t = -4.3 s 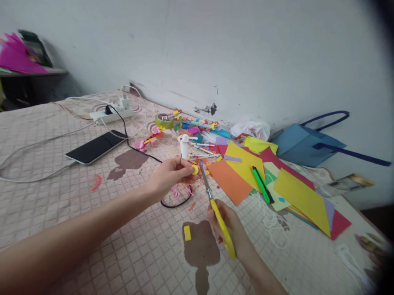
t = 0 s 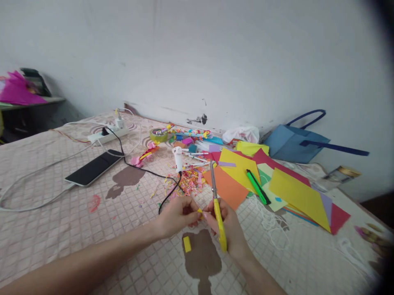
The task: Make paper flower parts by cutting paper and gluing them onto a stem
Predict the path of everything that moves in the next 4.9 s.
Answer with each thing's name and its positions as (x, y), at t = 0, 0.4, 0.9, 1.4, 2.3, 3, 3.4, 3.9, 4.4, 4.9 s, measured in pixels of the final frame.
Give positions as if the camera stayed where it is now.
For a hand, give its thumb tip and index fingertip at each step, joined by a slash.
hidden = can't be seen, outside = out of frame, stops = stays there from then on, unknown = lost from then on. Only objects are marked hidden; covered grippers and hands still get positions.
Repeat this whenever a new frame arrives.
yellow and red handled scissors: (217, 205) (220, 204) (232, 198) (217, 203) (218, 209) (212, 198) (214, 213) (211, 221) stops
small yellow paper cutout: (200, 211) (201, 210) (196, 200) (199, 211) (193, 195) (195, 203) (183, 188) (182, 182) stops
left hand: (206, 216)/(197, 218) (205, 211)/(196, 214) (200, 200)/(192, 204) (206, 213)/(197, 214) (196, 193)/(190, 198) (198, 206)/(191, 208) (187, 188)/(180, 190) (184, 181)/(179, 185) (185, 181)/(182, 185) (186, 181)/(184, 185)
right hand: (203, 214)/(209, 213) (204, 209)/(210, 211) (217, 200)/(220, 205) (203, 211)/(209, 210) (209, 210)/(212, 217) (196, 206)/(203, 205) (205, 215)/(211, 223) (201, 223)/(210, 231) (197, 221)/(205, 229) (196, 221)/(205, 229)

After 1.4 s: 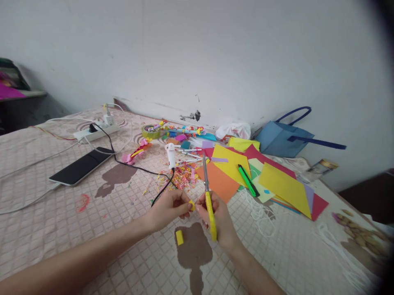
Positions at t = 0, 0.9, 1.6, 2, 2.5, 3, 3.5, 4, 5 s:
yellow and red handled scissors: (208, 197) (209, 202) (204, 192) (206, 207) (203, 214) stops
small yellow paper cutout: (191, 205) (185, 189) (187, 198) (175, 183) (174, 177) stops
left hand: (197, 206)/(189, 209) (188, 188)/(182, 193) (190, 200)/(184, 202) (178, 183)/(172, 186) (176, 177)/(170, 181) (177, 176)/(174, 180) stops
right hand: (195, 205)/(201, 204) (200, 204)/(204, 210) (188, 200)/(195, 199) (196, 208)/(203, 216) (193, 217)/(202, 224) (189, 214)/(197, 222) (188, 215)/(197, 222) (188, 216)/(197, 221) (189, 217)/(200, 224)

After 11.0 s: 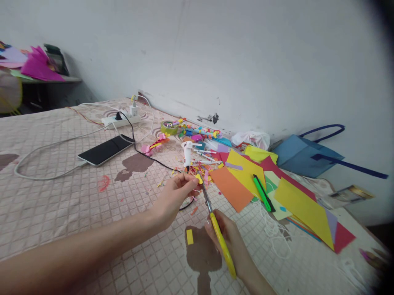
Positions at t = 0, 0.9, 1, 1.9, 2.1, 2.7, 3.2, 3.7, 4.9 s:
right hand: (202, 221)/(209, 230) (205, 223)/(213, 232) (205, 223)/(215, 232) (204, 222)/(212, 231) (204, 223)/(211, 230) (204, 222)/(214, 231) (205, 223)/(215, 232) (206, 223)/(216, 233) (209, 227)/(219, 236)

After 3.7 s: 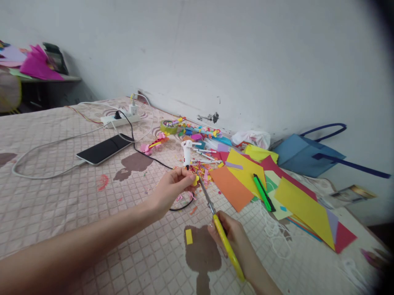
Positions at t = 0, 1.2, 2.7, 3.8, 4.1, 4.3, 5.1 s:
yellow and red handled scissors: (219, 223) (220, 224) hidden (222, 192) (219, 194) (219, 196) (222, 196)
small yellow paper cutout: (196, 181) (195, 184) (195, 188) (201, 195) (200, 199) (202, 203) (203, 205)
left hand: (196, 177)/(194, 181) (199, 179)/(194, 184) (199, 183)/(193, 186) (202, 197)/(196, 197) (202, 201)/(197, 203) (205, 204)/(199, 206) (206, 207)/(199, 209)

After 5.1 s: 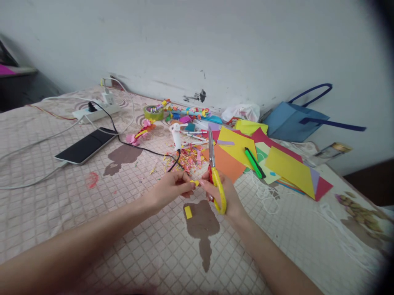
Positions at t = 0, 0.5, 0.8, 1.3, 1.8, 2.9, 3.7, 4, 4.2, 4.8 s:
yellow and red handled scissors: (214, 172) (209, 192) (210, 192) (210, 192) (210, 192) (211, 179) (216, 177) stops
small yellow paper cutout: (196, 184) (182, 159) (182, 159) (182, 160) (182, 160) (196, 187) (196, 187) (192, 185) (176, 162) (158, 152)
left hand: (198, 184)/(192, 188) (185, 161)/(179, 165) (185, 161)/(179, 164) (185, 161)/(179, 165) (185, 161)/(179, 164) (199, 190)/(195, 190) (196, 187)/(195, 182) (194, 182)/(193, 180) (175, 161)/(175, 163) (155, 141)/(158, 137)
right hand: (200, 179)/(205, 181) (199, 196)/(206, 201) (199, 197)/(207, 201) (200, 199)/(210, 202) (200, 199)/(211, 202) (197, 187)/(206, 184) (201, 186)/(207, 187) (202, 185)/(207, 186) stops

